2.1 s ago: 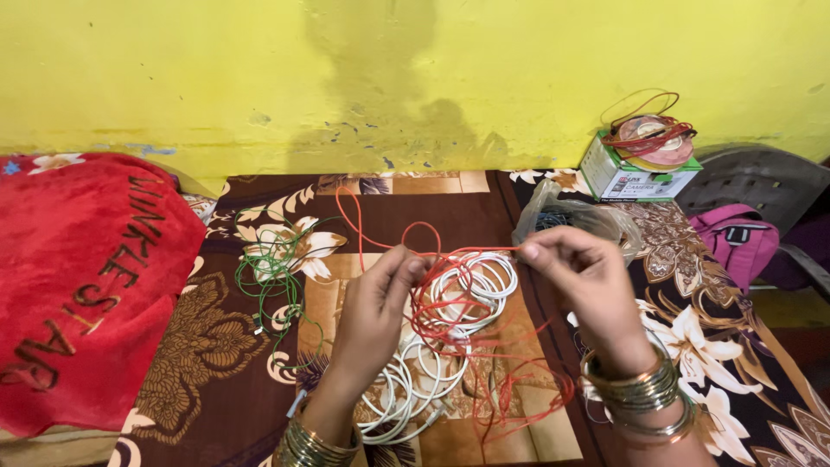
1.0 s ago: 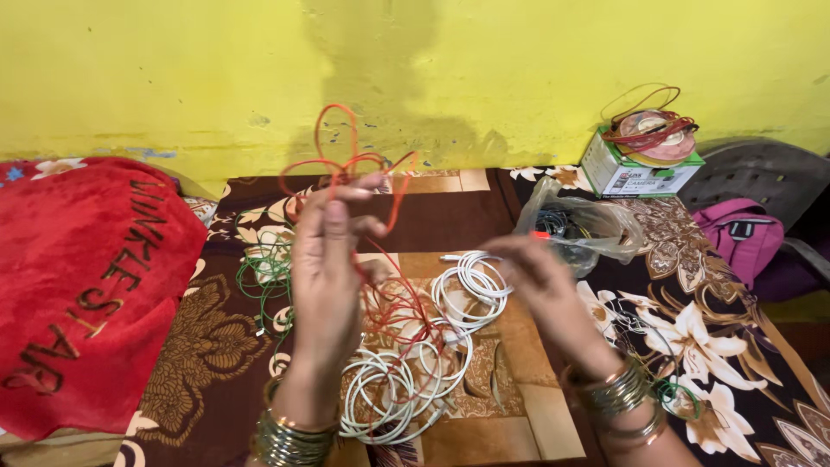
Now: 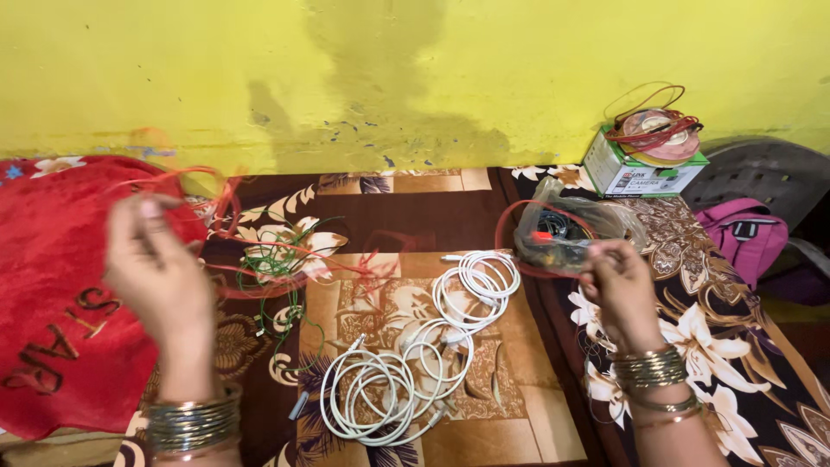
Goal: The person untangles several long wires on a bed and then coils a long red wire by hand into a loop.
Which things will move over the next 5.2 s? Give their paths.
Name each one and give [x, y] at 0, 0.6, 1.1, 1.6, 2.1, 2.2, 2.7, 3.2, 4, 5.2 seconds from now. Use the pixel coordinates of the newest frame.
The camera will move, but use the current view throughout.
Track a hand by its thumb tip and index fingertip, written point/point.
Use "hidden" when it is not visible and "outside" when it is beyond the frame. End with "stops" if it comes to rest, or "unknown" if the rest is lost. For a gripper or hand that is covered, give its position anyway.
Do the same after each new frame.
long red wire: [350, 269] [348, 215] [388, 219] [455, 271] [458, 294] [444, 283] [391, 277] [416, 283] [466, 283] [423, 289]
left hand: [143, 199]/[175, 206] [253, 170]/[284, 164] [328, 165]/[341, 135] [441, 267]/[418, 281] [407, 253]/[401, 266] [372, 257]/[380, 270] [211, 222]/[229, 234] [292, 249]/[284, 239] [445, 303]/[434, 271] [379, 246]/[397, 253]
right hand: [593, 251]/[592, 250] [527, 307]/[483, 272] [440, 337]/[436, 324] [473, 292]/[465, 268] [489, 279]/[482, 265] [499, 283]/[496, 261] [574, 255]/[575, 257] [552, 273]/[538, 275] [566, 221]/[558, 199] [543, 269]/[535, 283]

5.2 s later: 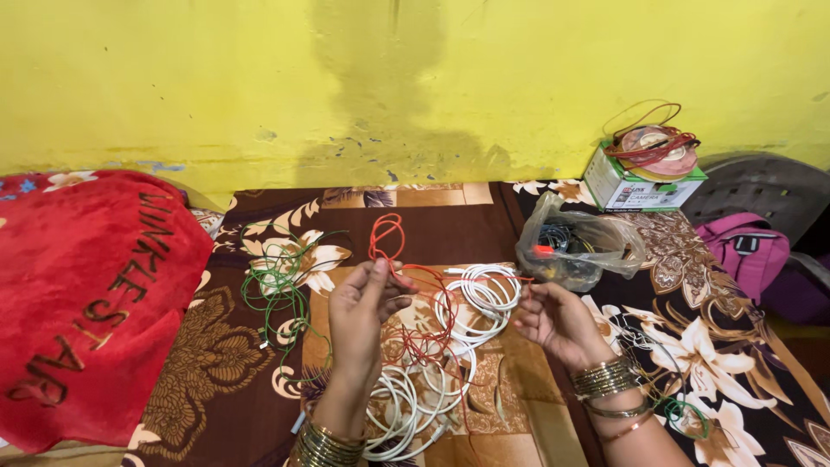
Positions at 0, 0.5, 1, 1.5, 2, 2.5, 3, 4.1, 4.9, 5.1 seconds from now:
long red wire: [421, 305] [444, 294] [449, 320] [456, 303] [464, 325] [466, 321] [476, 312] [465, 302] [470, 297] [475, 282]
left hand: [378, 263]/[396, 269] [404, 273]/[424, 274] [389, 294]/[414, 298] [411, 313]/[402, 300] [431, 325]/[432, 304] [452, 338]/[453, 288] [419, 327]/[418, 288] [259, 250]/[258, 241] [210, 281]/[207, 273] [218, 260]/[204, 237]
right hand: [539, 283]/[532, 296] [481, 293]/[465, 279] [486, 297]/[492, 297] [489, 292]/[511, 306] [513, 283]/[508, 262] [472, 306]/[470, 291] [521, 277]/[513, 271] [531, 300]/[521, 295] [577, 228]/[553, 236] [542, 215]/[509, 210]

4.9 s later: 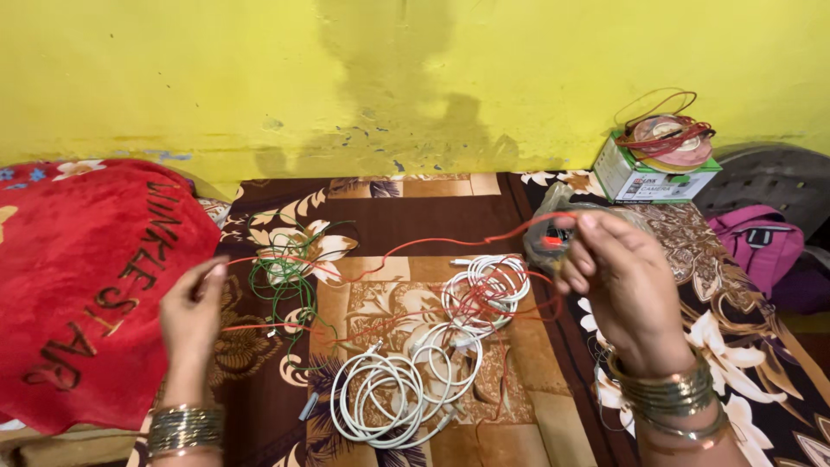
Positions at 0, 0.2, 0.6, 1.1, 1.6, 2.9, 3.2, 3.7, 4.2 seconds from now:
long red wire: [477, 288] [482, 273] [502, 273] [474, 290] [459, 291] [364, 247] [400, 254] [441, 288] [470, 289]
left hand: [219, 268]/[216, 260] [227, 246]/[214, 223] [510, 337]/[481, 285] [438, 270]/[458, 266] [408, 269]/[429, 275] [265, 263]/[296, 253] [299, 266]/[330, 261] [370, 279]/[358, 289] [444, 311]/[452, 302]
right hand: [588, 219]/[563, 227] [553, 206]/[519, 200] [555, 180]/[529, 160] [504, 286]/[485, 265] [519, 280]/[508, 267] [535, 274]/[514, 269] [485, 266]/[514, 206] [477, 280]/[471, 259] [495, 276]/[477, 267]

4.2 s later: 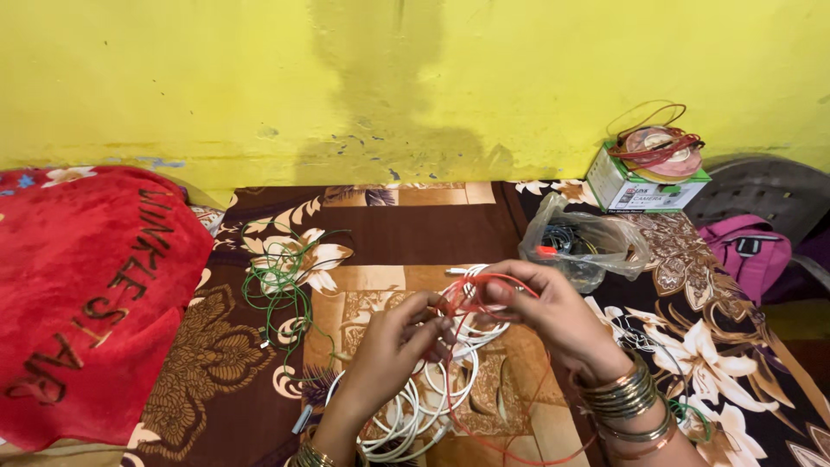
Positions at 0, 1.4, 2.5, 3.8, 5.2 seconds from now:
long red wire: [467, 301] [433, 321] [314, 292] [279, 329] [346, 292]
left hand: [441, 323]/[449, 313] [406, 338]/[410, 348] [296, 300]/[309, 295] [239, 285]/[258, 289] [278, 242]/[292, 246]
right hand: [492, 287]/[474, 279] [579, 254]/[583, 266] [567, 276]/[559, 263] [569, 269]/[561, 283] [571, 282]/[557, 293]

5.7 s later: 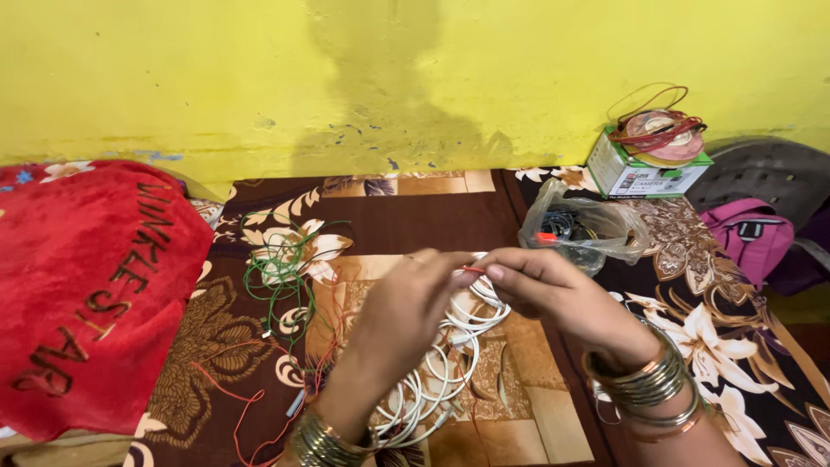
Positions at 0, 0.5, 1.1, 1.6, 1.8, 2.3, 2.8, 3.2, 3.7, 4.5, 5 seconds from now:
long red wire: [324, 357] [317, 345] [316, 350] [478, 291] [512, 284] [471, 301] [515, 261] [461, 314] [508, 257] [470, 259] [637, 172]
left hand: [473, 275]/[472, 260] [412, 261]/[416, 254] [460, 312]/[453, 310] [472, 306]/[477, 310] [497, 342]/[487, 344] [433, 253]/[443, 260] [493, 342]/[484, 345] [437, 274]/[439, 271] [496, 362]/[496, 366] [459, 313]/[470, 302] [462, 304]/[471, 299]
right hand: [491, 271]/[465, 282] [524, 271]/[500, 266] [487, 285]/[468, 270] [525, 276]/[492, 246] [536, 249]/[521, 218] [496, 331]/[455, 308] [510, 265]/[503, 225] [477, 336]/[445, 306] [495, 280]/[497, 238] [509, 266]/[467, 240] [687, 186]/[656, 143]

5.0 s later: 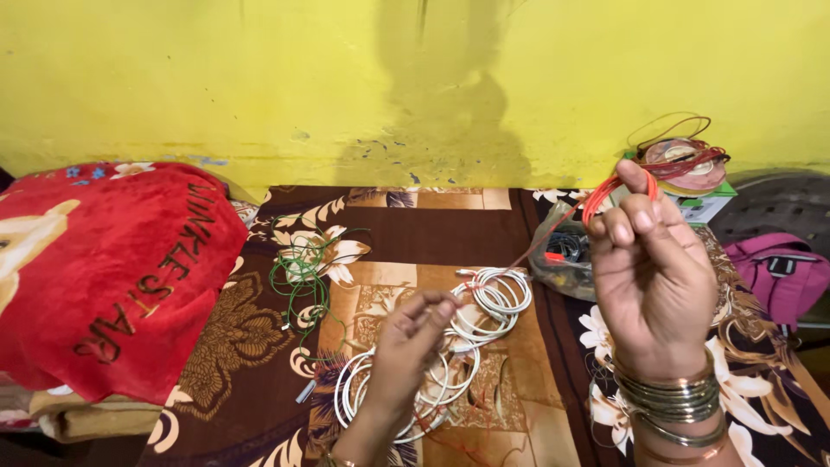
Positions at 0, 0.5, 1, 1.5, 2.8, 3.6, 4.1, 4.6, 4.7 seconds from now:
long red wire: [610, 195] [558, 328] [701, 214] [609, 261] [585, 267] [594, 224] [595, 224] [787, 182] [775, 178]
left hand: [448, 304]/[460, 301] [379, 237]/[380, 279] [444, 250]/[436, 280] [585, 242]/[562, 251] [569, 229]/[559, 225] [549, 260]/[556, 247] [494, 233]/[500, 253] [312, 238]/[322, 256] [306, 246]/[314, 263]
right hand: [651, 209]/[628, 169] [615, 342]/[570, 358] [773, 226]/[760, 190] [605, 262]/[580, 232] [597, 290]/[551, 267] [589, 242]/[566, 206] [667, 195]/[611, 215] outside outside

